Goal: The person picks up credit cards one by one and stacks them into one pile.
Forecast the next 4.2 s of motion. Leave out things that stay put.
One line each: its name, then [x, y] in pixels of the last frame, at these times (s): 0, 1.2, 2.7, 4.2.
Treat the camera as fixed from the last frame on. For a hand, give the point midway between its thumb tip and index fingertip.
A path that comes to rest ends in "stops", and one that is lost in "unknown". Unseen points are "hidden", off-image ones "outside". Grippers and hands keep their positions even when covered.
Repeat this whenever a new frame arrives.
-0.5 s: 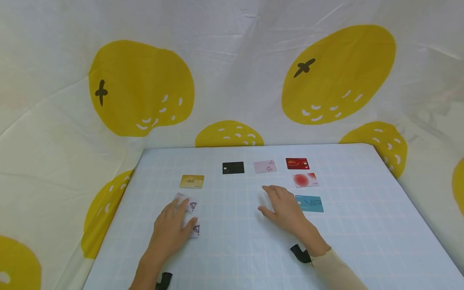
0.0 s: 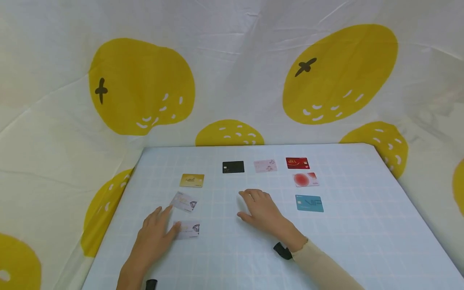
pale lilac patterned card: [187, 229] [185, 229] [184, 230] [211, 204]
left hand: [173, 216] [172, 231] [170, 232] [198, 205]
right hand: [238, 206] [193, 229] [195, 228] [223, 198]

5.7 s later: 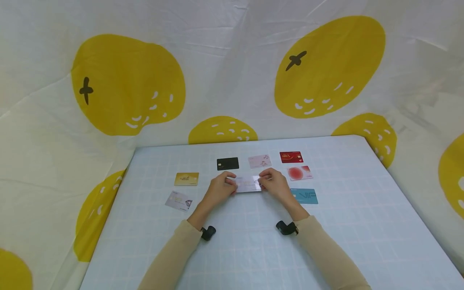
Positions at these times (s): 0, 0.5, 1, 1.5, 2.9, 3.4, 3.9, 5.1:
left hand: [236, 183] [237, 184] [238, 183] [238, 182] [190, 194] [165, 195] [167, 200] [168, 201]
right hand: [259, 179] [260, 178] [261, 178] [261, 179] [231, 187] [203, 192] [188, 204] [188, 204]

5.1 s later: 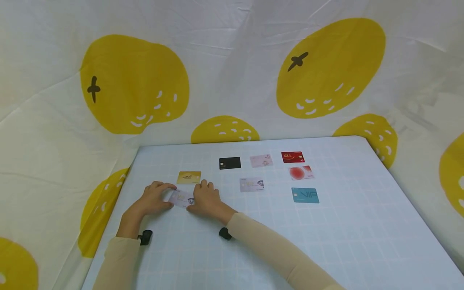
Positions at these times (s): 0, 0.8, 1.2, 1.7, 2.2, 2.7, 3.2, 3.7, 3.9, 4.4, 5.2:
pale lilac patterned card: [182, 198] [182, 198] [182, 198] [182, 198] [182, 198] [188, 196] [201, 192] [223, 183] [231, 181] [248, 180] [252, 181]
left hand: [171, 199] [171, 198] [171, 198] [171, 197] [169, 196] [174, 194] [186, 191] [209, 182] [218, 180] [233, 177] [238, 176]
right hand: [190, 202] [191, 201] [190, 202] [190, 199] [192, 197] [198, 193] [212, 187] [233, 178] [242, 176] [260, 172] [264, 173]

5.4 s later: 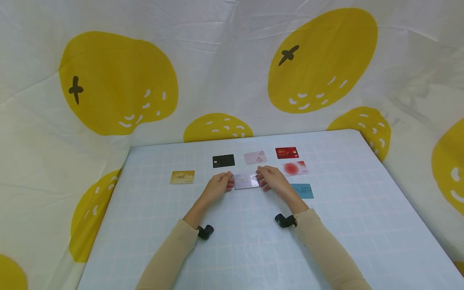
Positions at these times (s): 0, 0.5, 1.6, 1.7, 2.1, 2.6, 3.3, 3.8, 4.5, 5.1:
left hand: [231, 176] [232, 177] [232, 178] [231, 179] [225, 180] [198, 182] [168, 176] stops
right hand: [257, 171] [255, 174] [255, 175] [255, 175] [250, 174] [230, 172] [200, 168] [191, 174] stops

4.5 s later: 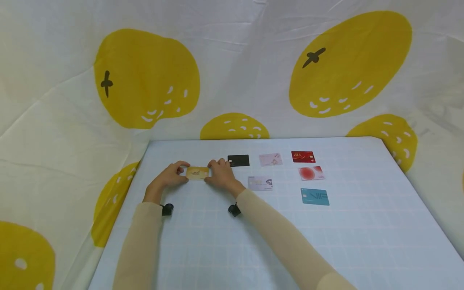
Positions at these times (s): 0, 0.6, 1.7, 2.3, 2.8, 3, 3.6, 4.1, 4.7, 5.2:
gold card: [197, 173] [198, 173] [200, 171] [209, 173] [227, 176] [235, 178] [256, 181] [260, 182] stops
left hand: [185, 173] [186, 172] [185, 168] [193, 170] [212, 173] [220, 175] [240, 177] [247, 179] stops
right hand: [205, 173] [205, 173] [207, 169] [218, 170] [238, 174] [247, 176] [268, 178] [272, 179] stops

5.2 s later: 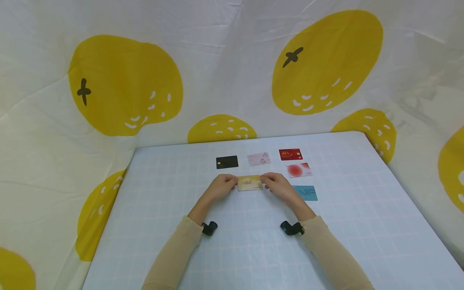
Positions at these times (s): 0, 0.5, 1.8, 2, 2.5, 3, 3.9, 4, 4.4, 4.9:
left hand: [237, 181] [238, 181] [223, 168] [216, 163] stops
right hand: [260, 180] [260, 179] [249, 164] [241, 158] [233, 157] [234, 161] [235, 161] [235, 160] stops

